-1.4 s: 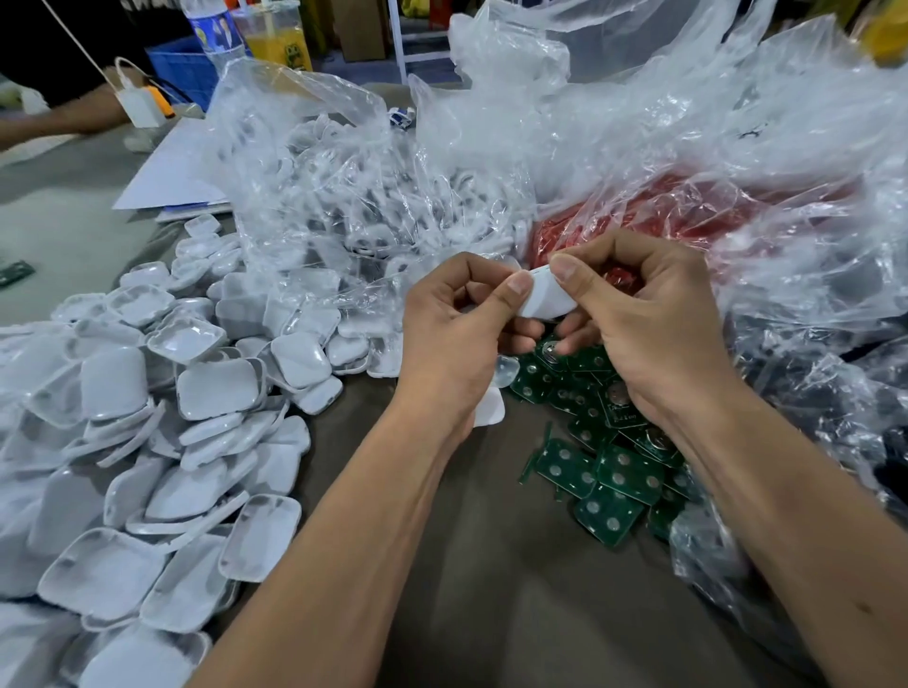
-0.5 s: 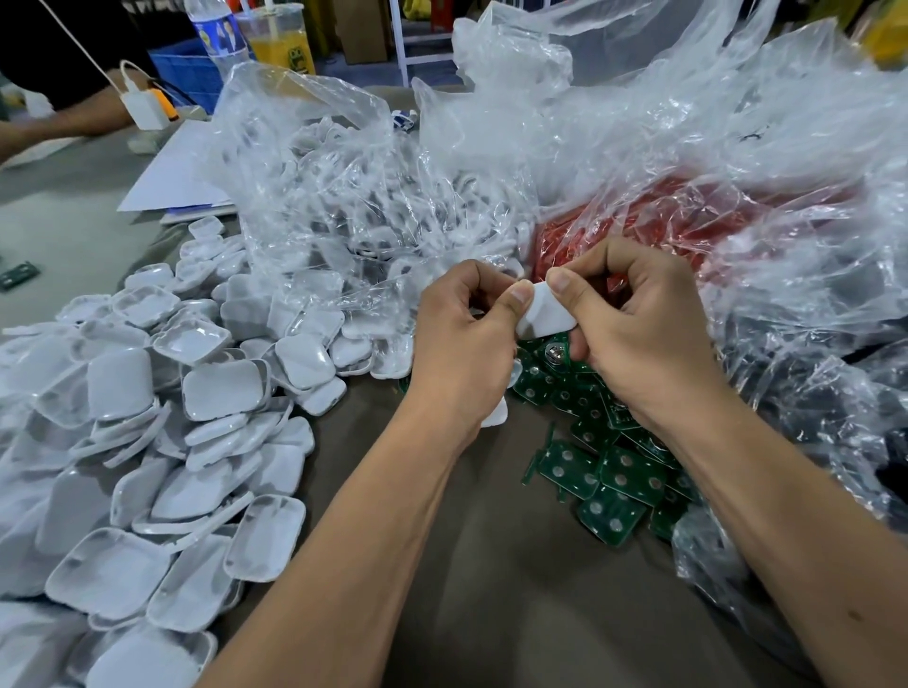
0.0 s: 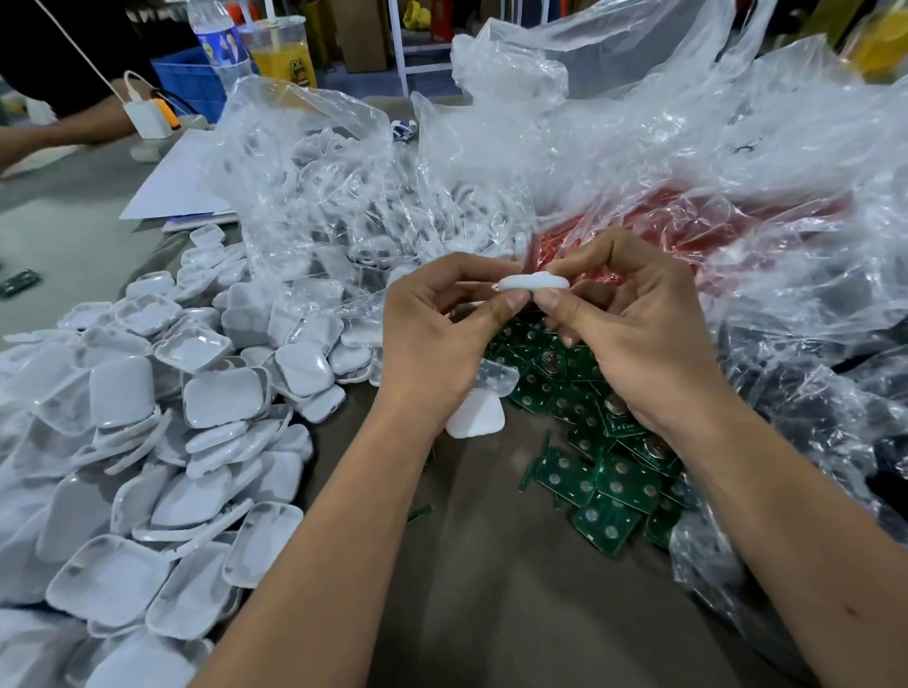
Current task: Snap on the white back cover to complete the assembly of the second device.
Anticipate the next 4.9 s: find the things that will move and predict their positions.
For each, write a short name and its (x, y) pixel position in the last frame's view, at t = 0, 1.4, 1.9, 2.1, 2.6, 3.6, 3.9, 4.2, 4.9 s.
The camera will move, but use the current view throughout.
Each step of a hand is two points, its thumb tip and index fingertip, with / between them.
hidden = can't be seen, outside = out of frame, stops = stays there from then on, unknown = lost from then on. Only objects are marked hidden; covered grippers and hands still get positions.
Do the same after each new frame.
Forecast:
white device with red-ringed black lens: (532, 282) (537, 282) (517, 300) (525, 309) (527, 316) (534, 320) (534, 312) (539, 295) (532, 324)
left hand: (518, 298)/(510, 279) (512, 297)/(522, 288) (494, 281)/(510, 278) (503, 293)/(510, 294) (509, 297)/(516, 303) (511, 298)/(517, 313) (509, 292)/(515, 310) (523, 291)/(528, 312) (535, 328)/(519, 329)
right hand: (537, 295)/(557, 280) (568, 262)/(545, 283) (546, 300)/(524, 308) (544, 300)/(530, 300) (542, 303)/(527, 309) (540, 295)/(530, 313) (519, 342)/(522, 280) (525, 326)/(532, 262) (498, 371)/(520, 291)

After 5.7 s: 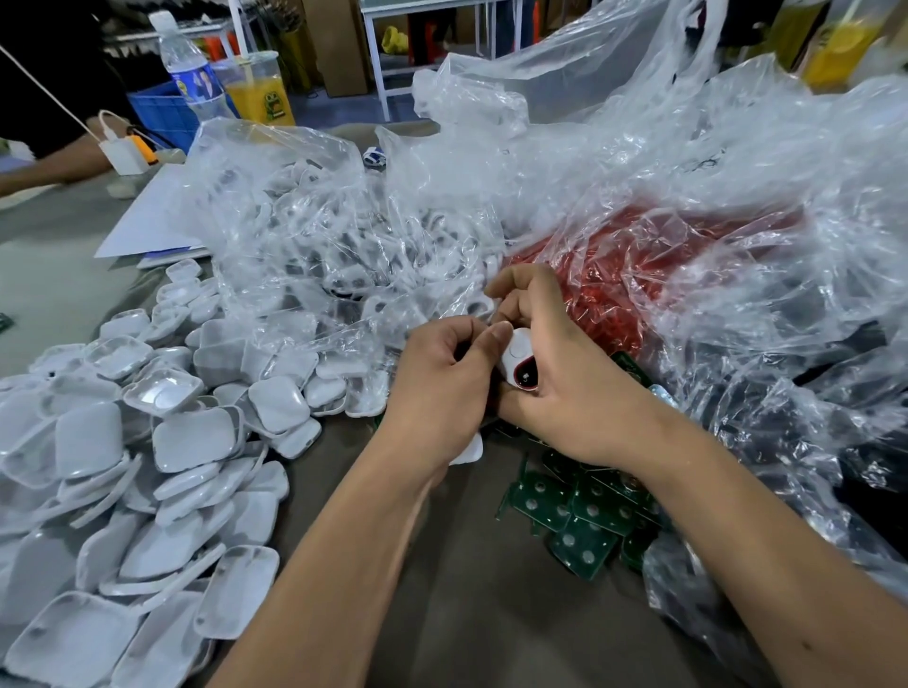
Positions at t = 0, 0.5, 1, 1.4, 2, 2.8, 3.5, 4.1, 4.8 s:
white device with red-ringed black lens: (519, 360) (517, 353) (528, 353) (528, 350) (508, 327) (521, 319) (497, 316) (504, 329) (491, 327)
left hand: (499, 324)/(491, 368) (485, 310)/(481, 363) (503, 314)/(505, 364) (498, 313)/(513, 357) (475, 319)/(479, 351) (526, 330)/(520, 311) (494, 321)/(499, 293) (499, 315)/(502, 293) (453, 301)/(476, 311)
right hand: (479, 386)/(486, 293) (492, 381)/(483, 333) (504, 356)/(511, 308) (502, 355)/(513, 309) (491, 349)/(492, 316) (518, 351)/(515, 311) (510, 317)/(510, 305) (516, 305)/(508, 303) (492, 354)/(485, 291)

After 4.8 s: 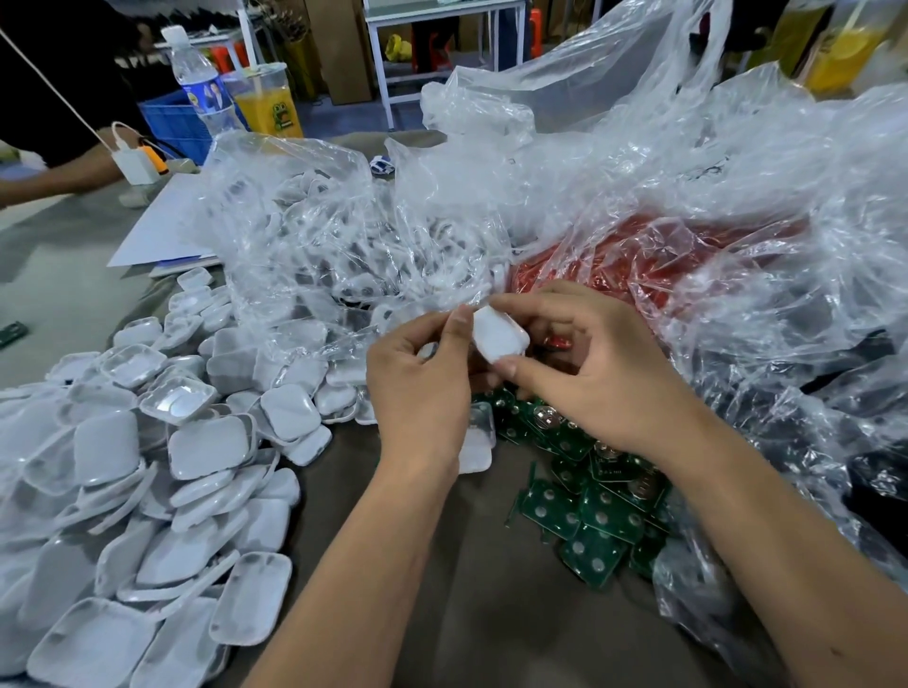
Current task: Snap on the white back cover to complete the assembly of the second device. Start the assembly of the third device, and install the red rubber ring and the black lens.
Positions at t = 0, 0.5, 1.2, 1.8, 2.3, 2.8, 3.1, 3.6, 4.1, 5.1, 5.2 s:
white device with red-ringed black lens: (499, 335) (510, 299) (518, 316) (545, 271) (588, 86) hidden hidden hidden hidden hidden hidden
left hand: (462, 309)/(485, 319) (469, 294)/(480, 290) (501, 317)/(509, 312) (528, 271)/(535, 273) (565, 62)/(582, 100) (541, 102)/(542, 126) (629, 216)/(629, 216) (547, 215)/(553, 210) (354, 295)/(355, 296) (384, 331)/(380, 316) (383, 328)/(379, 319)
right hand: (501, 362)/(494, 300) (548, 302)/(522, 280) (529, 307)/(520, 301) (578, 255)/(561, 268) (609, 85)/(607, 84) (628, 96)/(618, 86) (690, 210)/(712, 221) (661, 247)/(671, 242) (525, 282)/(459, 292) (434, 381)/(429, 386) (451, 368)/(443, 377)

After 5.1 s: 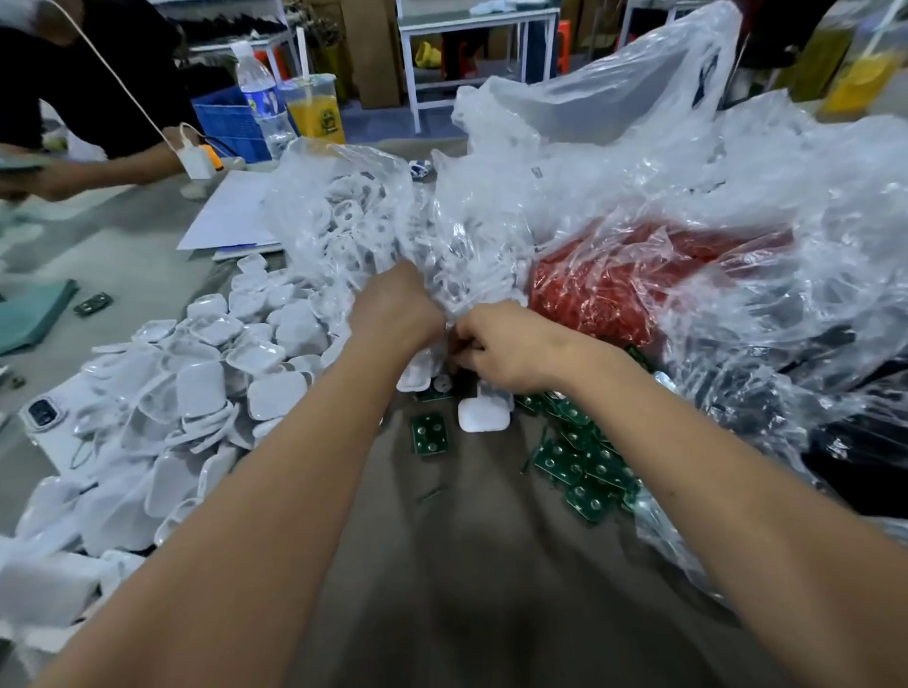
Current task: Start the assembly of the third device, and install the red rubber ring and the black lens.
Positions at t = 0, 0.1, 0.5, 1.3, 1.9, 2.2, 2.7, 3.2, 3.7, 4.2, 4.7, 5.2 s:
white front shell with holes: hidden hidden hidden hidden (751, 340) (722, 315) (480, 315) (477, 325) (500, 327) (488, 312) stops
red rubber ring: hidden hidden hidden hidden hidden hidden hidden (541, 341) (530, 321) (530, 312) (536, 304) (532, 304)
left hand: (420, 312)/(416, 299) (419, 309)/(417, 301) (392, 252)/(364, 242) (756, 328)/(752, 327) (752, 320)/(740, 319) (747, 323)/(713, 299) (477, 295)/(492, 301) (461, 299)/(492, 306) (518, 331)/(524, 319) (520, 335)/(520, 309) (533, 327)/(523, 309) (522, 322)/(521, 314)
right hand: (462, 354)/(457, 359) (477, 344)/(469, 352) (486, 347)/(488, 353) (803, 474)/(833, 450) (772, 488)/(803, 456) (816, 431)/(838, 417) (504, 472)/(514, 448) (542, 359)/(519, 342) (539, 322)/(538, 306) (547, 308)/(545, 290) stops

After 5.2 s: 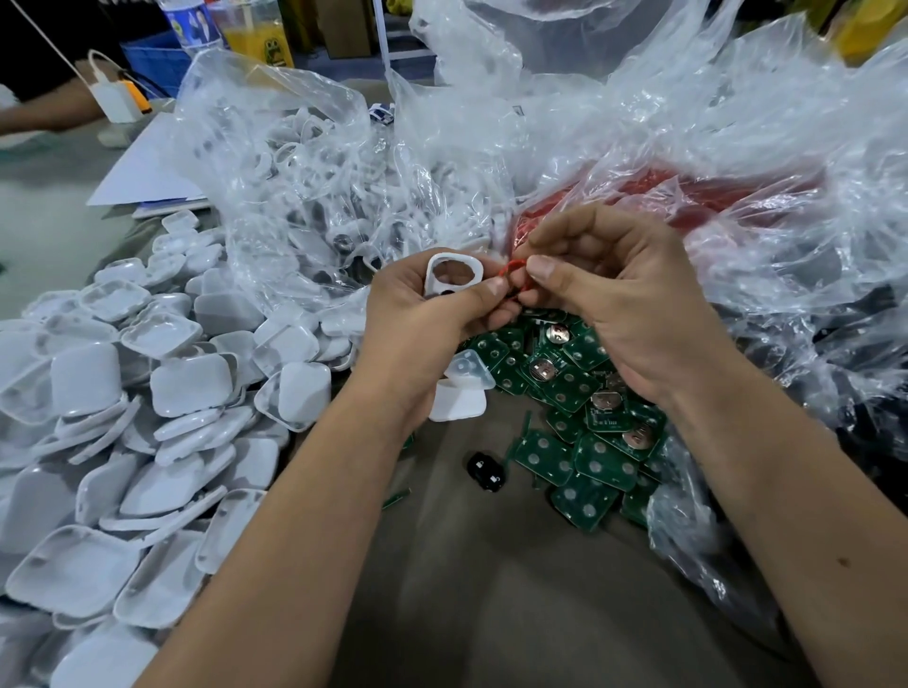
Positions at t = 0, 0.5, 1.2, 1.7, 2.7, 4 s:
white front shell with holes: (453, 279) (447, 281) (445, 283) (451, 284) (463, 286) (499, 277)
red rubber ring: (514, 267) (511, 273) (502, 278) (501, 279) (517, 262) (533, 266)
left hand: (502, 290)/(500, 279) (496, 295)/(494, 283) (493, 299)/(494, 287) (497, 302)/(498, 287) (505, 292)/(512, 278) (492, 267)/(482, 264)
right hand: (533, 271)/(532, 249) (522, 285)/(514, 264) (526, 289)/(508, 260) (523, 290)/(511, 264) (525, 279)/(509, 250) (540, 258)/(529, 240)

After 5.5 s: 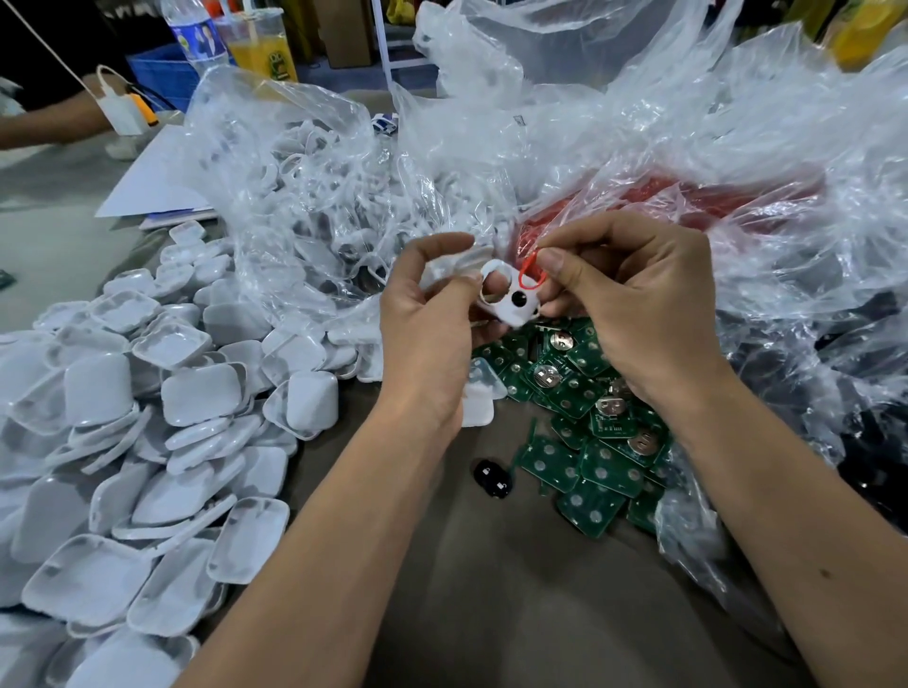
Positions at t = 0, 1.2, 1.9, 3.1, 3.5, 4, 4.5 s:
white front shell with holes: (508, 294) (517, 304) (523, 292) (526, 296) (534, 289) stops
red rubber ring: (532, 271) (536, 271) (516, 290) (522, 297) (530, 288) (529, 295) (532, 284)
left hand: (474, 280)/(482, 251) (478, 281)/(520, 281) (488, 280)/(504, 264) (511, 287)/(512, 274) (516, 287)/(519, 265) (535, 310)/(534, 273) (524, 308)/(527, 259)
right hand: (542, 257)/(545, 246) (545, 257)/(546, 249) (524, 274)/(528, 263) (522, 276)/(528, 272) (541, 283)/(536, 263) (544, 297)/(533, 294) (548, 278)/(538, 283)

